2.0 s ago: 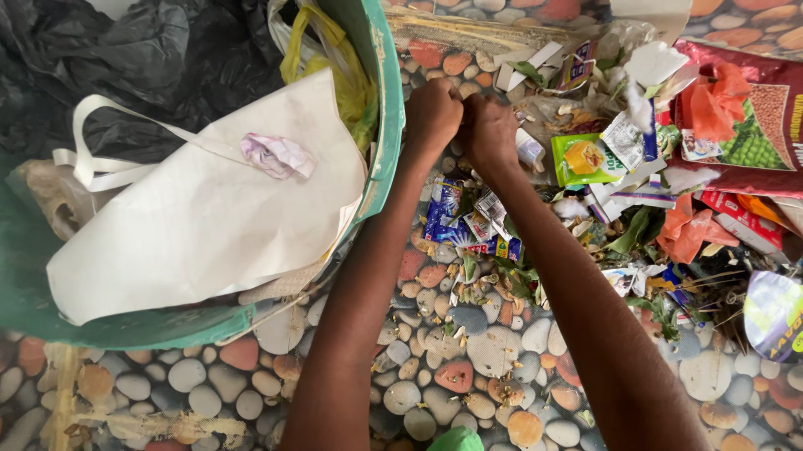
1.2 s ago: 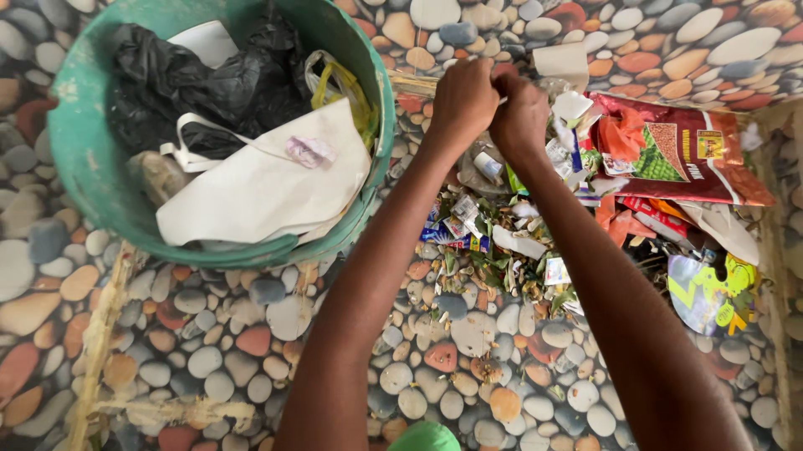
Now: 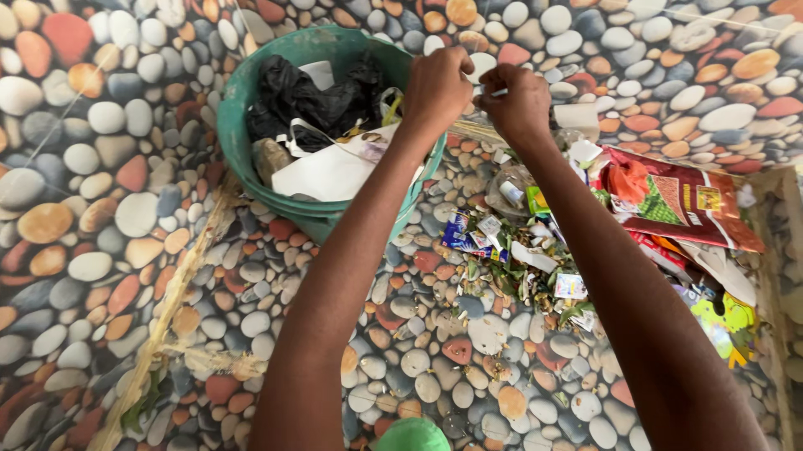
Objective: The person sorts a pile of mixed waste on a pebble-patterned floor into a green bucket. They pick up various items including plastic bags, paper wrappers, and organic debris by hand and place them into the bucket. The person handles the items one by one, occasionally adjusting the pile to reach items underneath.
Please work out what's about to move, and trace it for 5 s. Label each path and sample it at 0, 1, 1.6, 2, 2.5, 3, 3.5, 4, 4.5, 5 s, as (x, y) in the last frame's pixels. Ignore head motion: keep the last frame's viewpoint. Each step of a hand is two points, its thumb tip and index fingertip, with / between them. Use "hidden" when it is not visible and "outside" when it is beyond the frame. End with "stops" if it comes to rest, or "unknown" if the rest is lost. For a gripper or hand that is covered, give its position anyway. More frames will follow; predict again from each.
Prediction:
small white paper roll: (512, 192) (513, 198) (511, 193) (533, 146) (446, 66) (403, 92) (365, 115) stops
silver-white printed sachet: (566, 183) (566, 183) (566, 183) (566, 183) (566, 183) (566, 183) (562, 186) (559, 188) (555, 190) (551, 193)
left hand: (464, 78)/(467, 68) (501, 196)/(514, 179) (505, 191)/(512, 179) (526, 149)/(535, 134) (438, 65)/(442, 48) (372, 70)/(373, 54) (445, 100)/(449, 89) (504, 136)/(510, 124) (536, 185)/(543, 175) (535, 195)/(541, 181)
right hand: (481, 97)/(486, 82) (517, 212)/(519, 200) (514, 203)/(520, 189) (538, 159)/(542, 147) (456, 93)/(456, 73) (409, 91)/(410, 70) (477, 114)/(478, 100) (538, 147)/(541, 137) (568, 190)/(571, 182) (572, 194)/(574, 188)

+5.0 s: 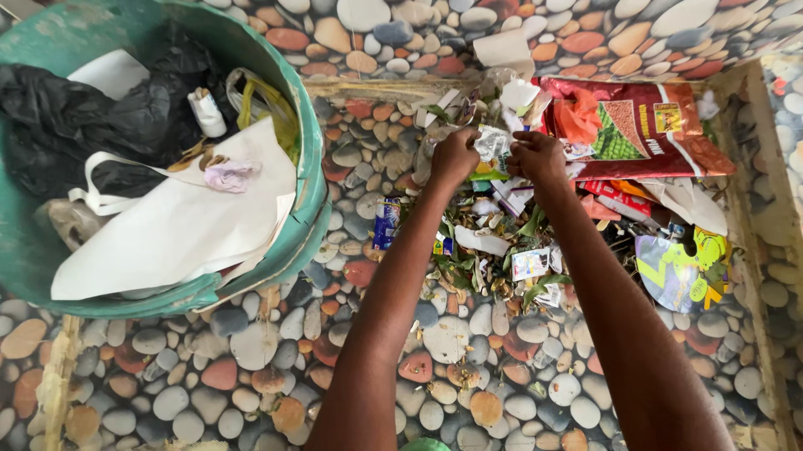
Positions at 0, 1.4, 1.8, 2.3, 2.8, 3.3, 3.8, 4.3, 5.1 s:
silver-white printed sachet: (493, 144) (250, 130) (267, 168) stops
green Soan Papdi packet: (489, 169) (489, 169) (489, 169) (489, 169) (503, 159) (490, 134) (324, 59) (219, 180) (219, 180)
left hand: (472, 154)/(478, 134) (198, 75)/(182, 45) (276, 70)/(267, 51) (472, 124)/(469, 110) (477, 163)/(474, 149) (463, 134)/(460, 121) (292, 43)/(276, 21) (125, 69)/(110, 44) (442, 103)/(439, 92)
right hand: (514, 146)/(516, 136) (267, 83)/(263, 53) (377, 89)/(380, 66) (521, 138)/(522, 122) (531, 167)/(530, 145) (515, 146)/(514, 127) (371, 80)/(364, 54) (257, 100)/(248, 66) (481, 143)/(479, 127)

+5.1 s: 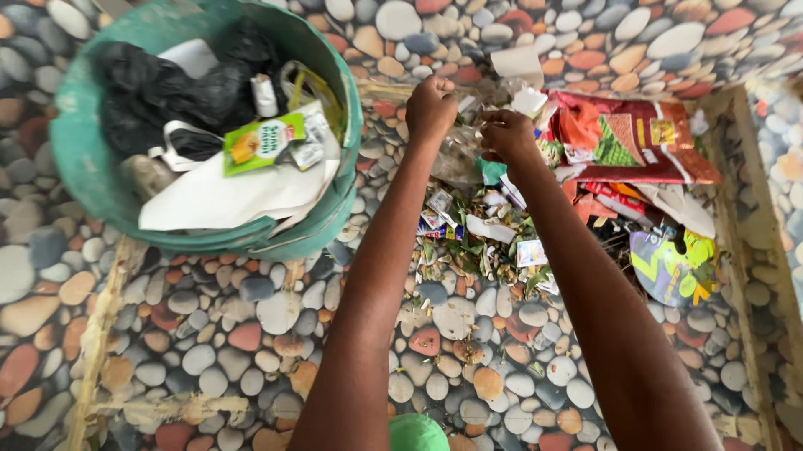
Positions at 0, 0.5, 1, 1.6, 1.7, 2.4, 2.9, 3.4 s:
tiny grey wrapper scrap: hidden hidden hidden (448, 148) (450, 147) (410, 59) (296, 36) hidden
left hand: (450, 95)/(447, 86) (443, 131)/(444, 120) (447, 135)/(447, 126) (447, 157)/(447, 140) (447, 156)/(449, 138) (413, 71)/(407, 43) (300, 46)/(280, 13) (422, 76)/(416, 50)
right hand: (483, 130)/(481, 117) (456, 142)/(453, 133) (448, 138)/(444, 131) (450, 156)/(448, 140) (451, 155)/(449, 139) (417, 66)/(411, 47) (303, 52)/(298, 21) (447, 81)/(445, 55)

